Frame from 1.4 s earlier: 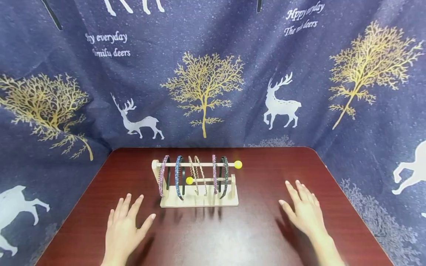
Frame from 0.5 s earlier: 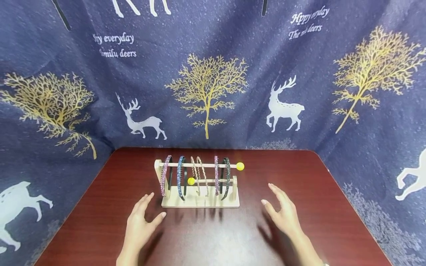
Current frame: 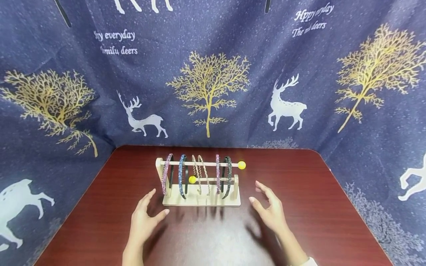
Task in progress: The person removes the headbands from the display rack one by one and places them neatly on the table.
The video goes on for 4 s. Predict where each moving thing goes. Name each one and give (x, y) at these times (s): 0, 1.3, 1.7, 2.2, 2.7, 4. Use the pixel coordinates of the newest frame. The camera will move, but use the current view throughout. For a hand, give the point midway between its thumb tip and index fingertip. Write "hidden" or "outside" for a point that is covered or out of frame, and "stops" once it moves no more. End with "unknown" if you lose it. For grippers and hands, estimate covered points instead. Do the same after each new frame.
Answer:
dark green beaded headband: (229, 174) (229, 174) (229, 174) (229, 174) (231, 166) (253, 153)
left hand: (160, 202) (166, 193) (169, 193) (169, 195) stops
right hand: (254, 192) (231, 187) (227, 189) (226, 190) (228, 185) (249, 173)

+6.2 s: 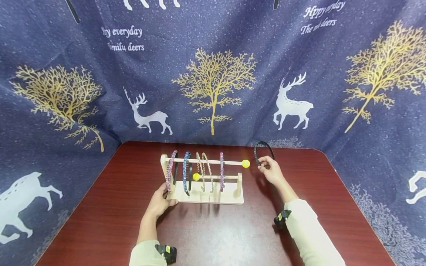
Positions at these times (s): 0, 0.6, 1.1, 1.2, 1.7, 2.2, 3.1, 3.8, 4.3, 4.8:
dark green beaded headband: (263, 153) (256, 156) stops
right hand: (259, 165) (252, 167) (249, 170) (249, 170) (249, 168) (253, 171) (249, 185) (233, 190) (221, 189) (221, 186)

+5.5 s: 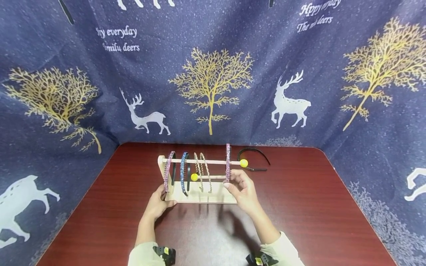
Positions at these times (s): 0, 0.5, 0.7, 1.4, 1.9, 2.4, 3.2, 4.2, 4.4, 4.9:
purple beaded headband: (228, 163) (238, 159) (243, 157) (262, 156) (278, 159) (287, 158) (292, 159) (290, 162) stops
right hand: (225, 181) (236, 178) (240, 176) (259, 174) (274, 173) (281, 172) (282, 169) (280, 167) (279, 167) (278, 164)

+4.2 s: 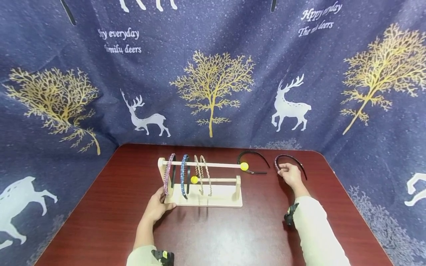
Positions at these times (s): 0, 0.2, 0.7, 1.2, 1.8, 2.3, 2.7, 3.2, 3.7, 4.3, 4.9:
thin gold twisted headband: (207, 174) (207, 174) (207, 174) (207, 174) (207, 174) (207, 174) (207, 174) (207, 174) (207, 173) (217, 163) (236, 152)
right hand: (280, 170) (279, 170) (278, 167) (270, 170) (260, 182) (244, 191) (229, 193) (216, 193) (208, 194) (215, 186) (232, 179)

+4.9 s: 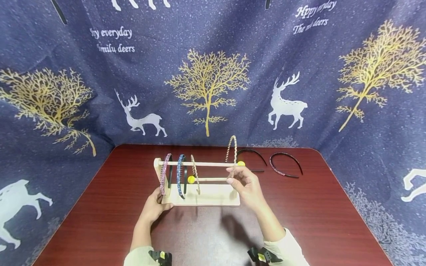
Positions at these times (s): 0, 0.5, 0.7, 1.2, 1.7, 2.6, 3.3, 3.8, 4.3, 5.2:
thin gold twisted headband: (232, 151) (255, 154) (261, 157) (267, 166) (262, 179) (257, 190) (259, 193) stops
right hand: (228, 178) (242, 179) (247, 180) (256, 183) (252, 193) (249, 205) (245, 198) (241, 192) (227, 193) (204, 187)

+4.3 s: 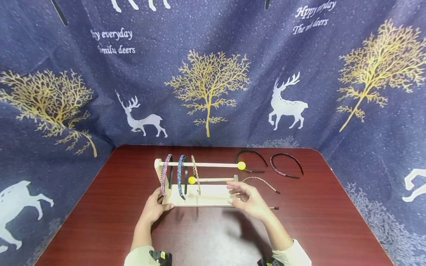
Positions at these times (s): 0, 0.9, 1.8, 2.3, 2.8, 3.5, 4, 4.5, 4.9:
thin gold twisted headband: (196, 174) (196, 174) (195, 172) (202, 172) (208, 163) (231, 154) (249, 153) (267, 158) (273, 165)
right hand: (228, 193) (204, 188) (199, 188) (198, 184) (204, 180) (227, 175) (245, 174) (262, 176) (271, 183)

